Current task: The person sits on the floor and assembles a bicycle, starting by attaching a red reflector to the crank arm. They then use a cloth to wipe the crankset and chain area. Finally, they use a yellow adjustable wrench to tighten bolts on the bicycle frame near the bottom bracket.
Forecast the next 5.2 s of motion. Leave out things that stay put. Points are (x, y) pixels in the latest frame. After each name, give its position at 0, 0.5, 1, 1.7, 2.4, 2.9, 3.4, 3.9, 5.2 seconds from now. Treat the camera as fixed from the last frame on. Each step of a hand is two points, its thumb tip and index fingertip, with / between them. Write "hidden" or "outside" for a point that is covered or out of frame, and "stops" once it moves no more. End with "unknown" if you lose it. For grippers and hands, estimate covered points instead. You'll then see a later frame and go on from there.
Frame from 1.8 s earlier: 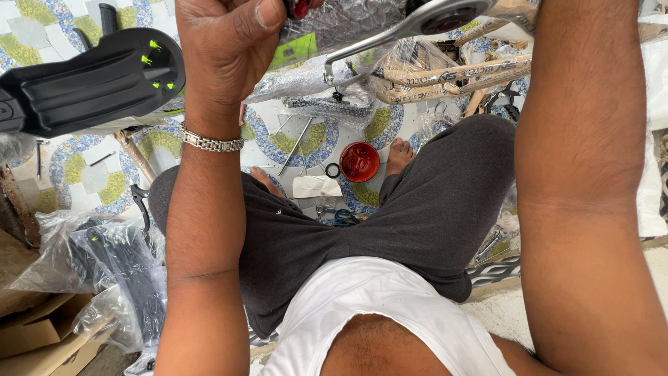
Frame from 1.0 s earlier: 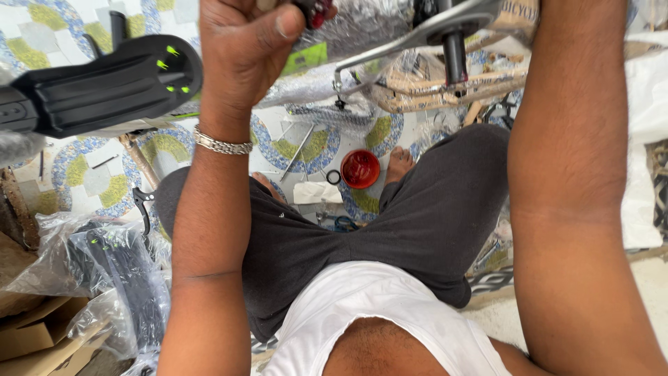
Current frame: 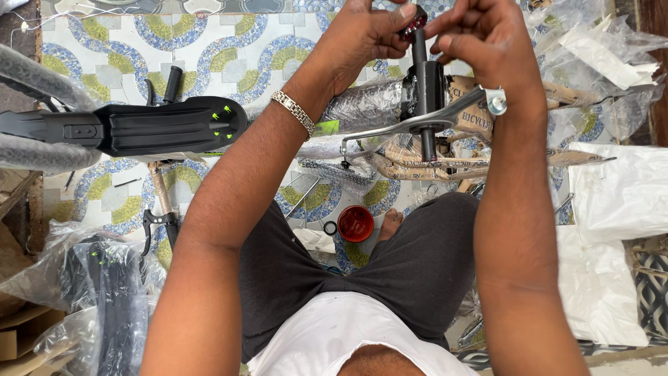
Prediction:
black bearing cup with red grease: (414, 20) (411, 25) (415, 31) (416, 34) (413, 35) (403, 26) (375, 5) (346, 25) (331, 190)
left hand: (410, 11)/(408, 7) (408, 18)/(408, 21) (409, 22)/(412, 26) (410, 22)/(412, 33) (408, 22)/(408, 35) (399, 11)/(400, 23) outside/(375, 4) (318, 24)/(337, 16) (309, 196)/(327, 168)
right hand: (446, 41)/(453, 24) (464, 59)/(480, 41) (437, 58)/(432, 50) (435, 61)/(431, 51) (434, 60)/(434, 56) (433, 60)/(433, 55) (437, 57)/(437, 50) (548, 27)/(558, 15) (374, 200)/(350, 186)

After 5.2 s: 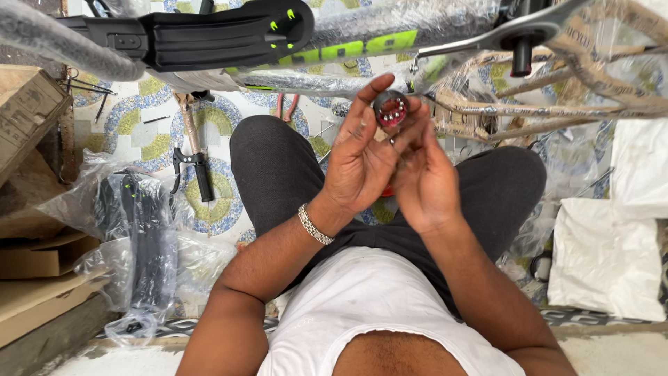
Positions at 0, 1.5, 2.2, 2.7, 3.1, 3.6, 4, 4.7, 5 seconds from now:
black bearing cup with red grease: (390, 110) (419, 162) (427, 172) (432, 170) (428, 165) outside outside outside outside
left hand: (367, 113)/(387, 84) (399, 169)/(418, 142) (408, 177)/(430, 152) (409, 177)/(429, 153) (407, 171)/(429, 144) outside outside outside outside
right hand: (433, 130)/(405, 113) (434, 191)/(434, 180) (433, 189)/(442, 178) (442, 198)/(441, 180) (476, 198)/(497, 180) (576, 80)/(625, 57) (482, 104)/(526, 80) (476, 88)/(524, 64) (475, 89)/(525, 63)

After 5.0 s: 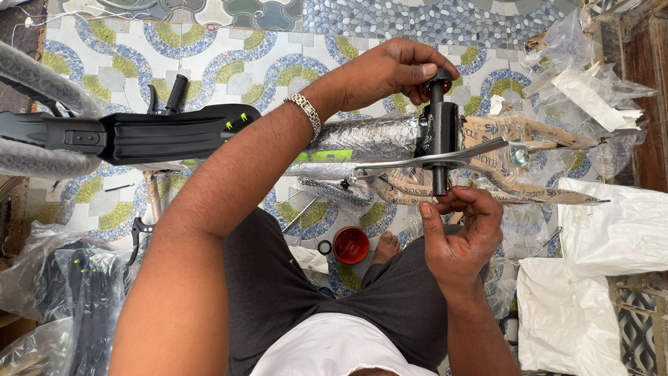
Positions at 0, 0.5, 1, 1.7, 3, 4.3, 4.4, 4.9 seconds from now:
black bearing cup with red grease: (438, 81) (441, 92) (440, 90) (443, 100) (442, 104) (438, 114) stops
left hand: (438, 71)/(455, 76) (440, 94)/(460, 55) (438, 91)/(459, 49) (436, 105)/(462, 33) (438, 106)/(444, 37) (426, 103)/(430, 39) (438, 91)/(440, 33) (433, 107)/(442, 61)
right hand: (425, 204)/(459, 191) (430, 207)/(458, 192) (475, 180)/(504, 172) (459, 91)/(446, 62) (450, 89)/(438, 71) (451, 106)/(436, 81) (450, 106)/(435, 81) (453, 105)/(443, 68)

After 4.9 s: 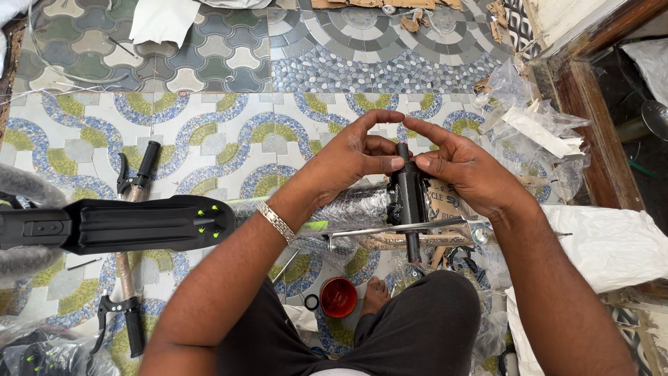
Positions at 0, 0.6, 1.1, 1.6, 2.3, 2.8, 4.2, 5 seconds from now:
black bearing cup with red grease: (405, 167) (399, 169) (396, 167) (397, 167) (401, 169) (401, 171) (410, 185) (401, 184)
black bottom bracket axle: (408, 203) (408, 203) (408, 203) (408, 203) (404, 210) (404, 211) (409, 217) (409, 217)
left hand: (401, 162)/(403, 120) (392, 132)/(411, 115) (397, 163)/(415, 117) (397, 164)/(418, 107) (399, 172)/(424, 111) (399, 174)/(424, 118) (400, 192)/(426, 123) (408, 183)/(427, 127)
right hand: (419, 158)/(405, 124) (419, 171)/(432, 103) (450, 165)/(465, 129) (389, 262)/(422, 253) (394, 258)/(421, 259) (396, 261)/(422, 261) (428, 176)/(427, 171) (427, 171)/(427, 162)

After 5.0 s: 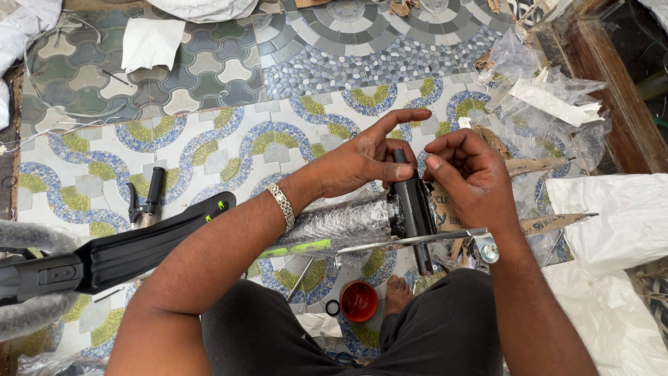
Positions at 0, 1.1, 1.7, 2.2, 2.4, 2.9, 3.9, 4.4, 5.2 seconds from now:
black bearing cup with red grease: (405, 175) (407, 171) (402, 168) (400, 167) stops
left hand: (412, 174)/(426, 115) (398, 171)/(421, 97) (412, 158)/(424, 103) (412, 170)/(429, 117) (409, 164)/(428, 117) (415, 155)/(426, 108) (413, 151)/(425, 111) (415, 165)/(434, 111) (413, 167)/(427, 118)
right hand: (429, 160)/(429, 151) (440, 153)/(442, 143) (440, 151)/(438, 141) (439, 148)/(436, 139) (439, 147)/(435, 139) (439, 144)/(435, 137) (442, 138)/(440, 132) stops

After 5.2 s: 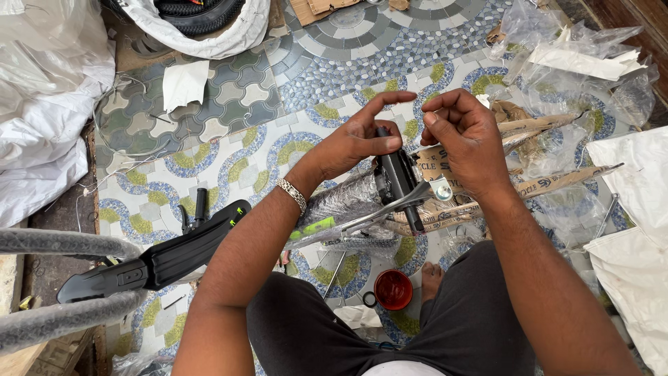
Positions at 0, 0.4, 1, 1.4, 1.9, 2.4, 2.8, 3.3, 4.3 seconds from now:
left hand: (401, 146)/(411, 99) (401, 143)/(413, 101) (397, 147)/(414, 97) (403, 146)/(415, 97) (400, 146)/(412, 93) (400, 148)/(413, 102) (403, 142)/(418, 107) (405, 141)/(419, 107) (392, 156)/(409, 93)

